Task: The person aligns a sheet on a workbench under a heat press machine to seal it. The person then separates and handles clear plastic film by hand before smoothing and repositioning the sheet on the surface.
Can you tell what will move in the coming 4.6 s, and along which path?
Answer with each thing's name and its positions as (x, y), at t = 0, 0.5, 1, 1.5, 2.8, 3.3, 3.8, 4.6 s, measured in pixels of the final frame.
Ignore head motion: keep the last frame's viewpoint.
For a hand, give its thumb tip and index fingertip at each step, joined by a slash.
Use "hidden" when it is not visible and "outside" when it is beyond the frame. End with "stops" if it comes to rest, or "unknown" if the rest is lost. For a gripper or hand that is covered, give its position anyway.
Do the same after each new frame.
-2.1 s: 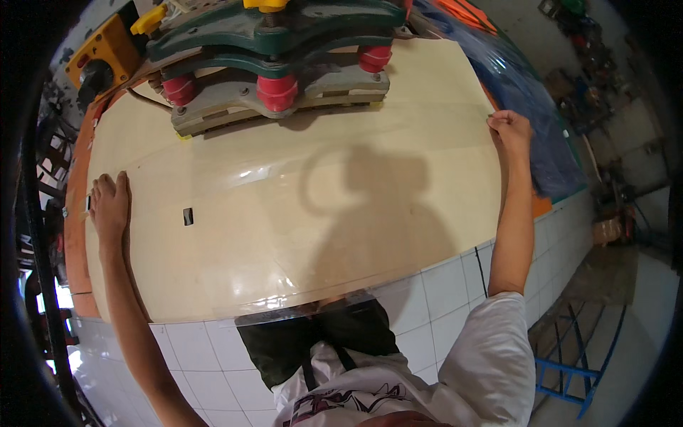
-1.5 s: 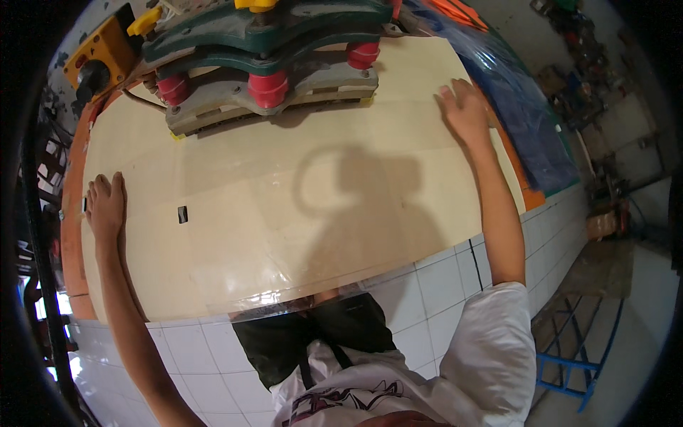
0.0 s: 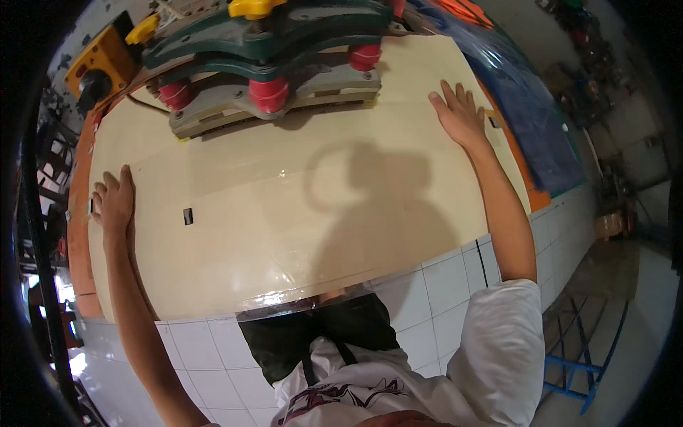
clear plastic sheet: (307, 205) (299, 202) (305, 195) hidden (305, 197) (305, 197) (304, 198) (299, 219)

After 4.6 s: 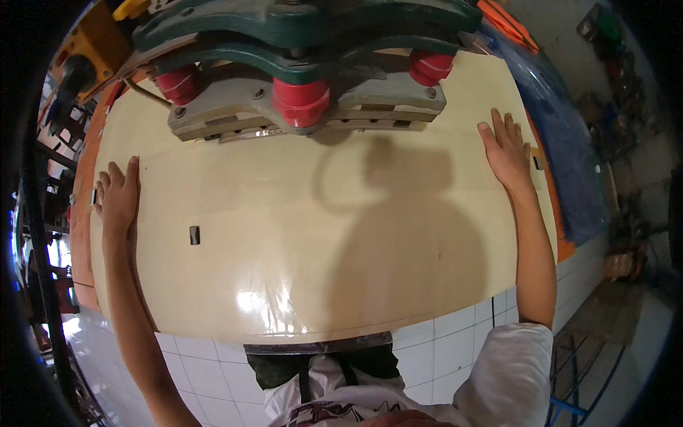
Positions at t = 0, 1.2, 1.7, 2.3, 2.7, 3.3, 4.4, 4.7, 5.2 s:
clear plastic sheet: (315, 230) (307, 223) (335, 215) (323, 218) (314, 219) stops

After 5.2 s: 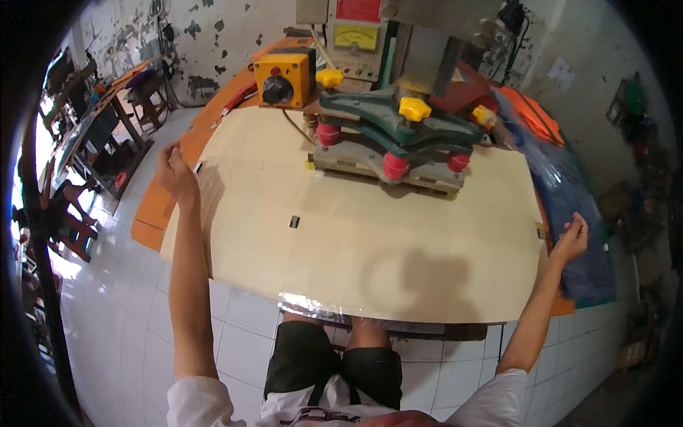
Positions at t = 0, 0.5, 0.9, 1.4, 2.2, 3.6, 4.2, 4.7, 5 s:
clear plastic sheet: (368, 246) (368, 246) (368, 246) (368, 246) (368, 246) (368, 246) (385, 243) (386, 241) (382, 246)
left hand: (172, 149)/(176, 145) (201, 227)/(208, 225) (210, 232)/(217, 229) (215, 232)/(222, 230) (215, 234)/(222, 231) (216, 234)/(224, 233) (220, 237)/(226, 235) stops
right hand: (580, 218)/(576, 212) (534, 274)/(526, 285) (530, 278)/(522, 284) (526, 277)/(518, 283) (525, 275)/(517, 284) (524, 274)/(517, 280) (524, 242)/(538, 240) (523, 242)/(537, 235) (529, 245)/(534, 235)

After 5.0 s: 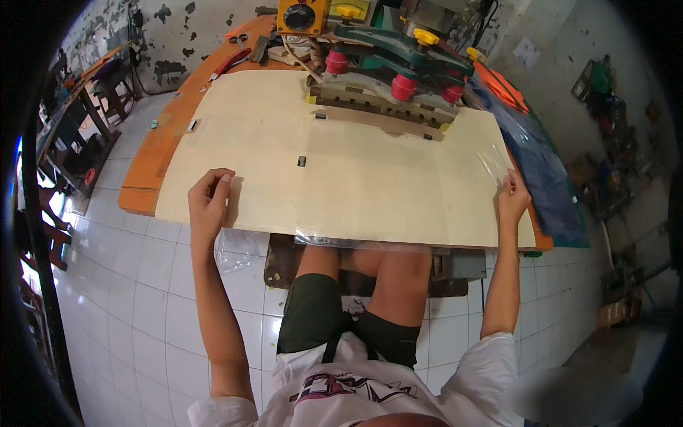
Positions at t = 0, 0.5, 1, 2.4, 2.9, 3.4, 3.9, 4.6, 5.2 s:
clear plastic sheet: (379, 185) (393, 192) (408, 195) (365, 206) (366, 203) (374, 191) (380, 179) (367, 178) (359, 183)
left hand: (225, 179)/(230, 179) (224, 178)/(229, 178) (223, 177)/(227, 178) (297, 142)/(288, 121) (299, 147)/(286, 125) (296, 139)/(288, 120) (326, 129)/(324, 116) (299, 87)/(293, 92) (287, 81)/(284, 86)
right hand: (507, 182)/(510, 173) (528, 248)/(534, 251) (557, 210)/(563, 205) (444, 173)/(446, 153) (453, 156)/(450, 159) (478, 141)/(474, 141) (499, 137)/(492, 137) (490, 135)/(483, 140) (481, 140)/(481, 141)

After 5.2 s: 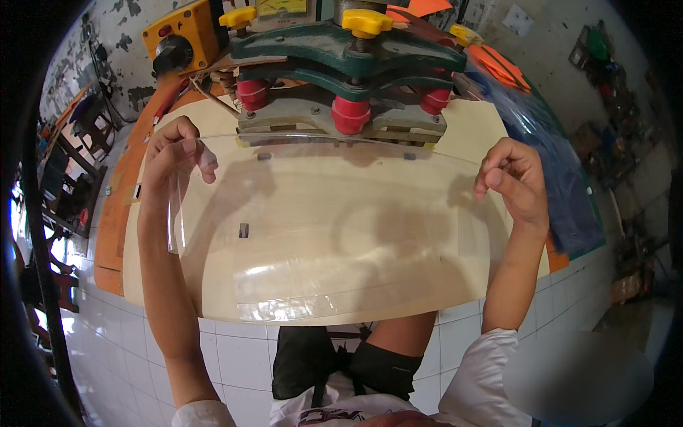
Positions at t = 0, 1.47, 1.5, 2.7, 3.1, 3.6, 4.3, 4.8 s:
clear plastic sheet: (331, 226) (317, 245) (319, 246) (332, 269) (334, 262) (344, 255) (354, 248) (390, 308)
left hand: (187, 142)/(190, 147) (320, 236)/(374, 226) (317, 232)/(371, 221) (341, 264)/(336, 266) (267, 256)/(265, 220) (376, 364)/(368, 341) (403, 353)/(428, 341) (346, 252)/(336, 227)
right hand: (489, 175)/(490, 171) (422, 203)/(415, 195) (423, 205)/(416, 198) (430, 244)/(425, 228) (466, 208)/(465, 202) (472, 181)/(470, 177) (478, 189)/(476, 183) (564, 247)/(567, 231)

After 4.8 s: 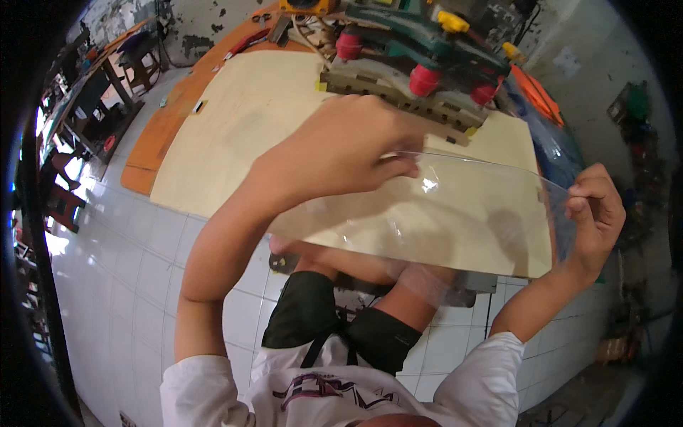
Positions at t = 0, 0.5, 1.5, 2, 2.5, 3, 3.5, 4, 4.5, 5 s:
clear plastic sheet: (432, 219) (398, 198) (375, 181) (380, 174) (383, 172) (382, 169) (379, 171) (379, 171) (374, 162) (376, 161)
left hand: (408, 163)/(405, 143) (397, 127)/(383, 129) (351, 123)/(340, 125) (362, 127)/(351, 128) (358, 132)/(353, 130) (359, 123)/(350, 131) (357, 122)/(349, 128) (358, 121)/(346, 128) (323, 96)/(309, 102) (326, 85)/(323, 95)
right hand: (566, 197)/(569, 191) (537, 149)/(534, 133) (439, 143)/(437, 145) (452, 138)/(449, 149) (454, 138)/(447, 152) (447, 138)/(440, 153) (440, 141)/(436, 150) (438, 141)/(436, 151) (444, 141)/(442, 149) (456, 133)/(455, 141)

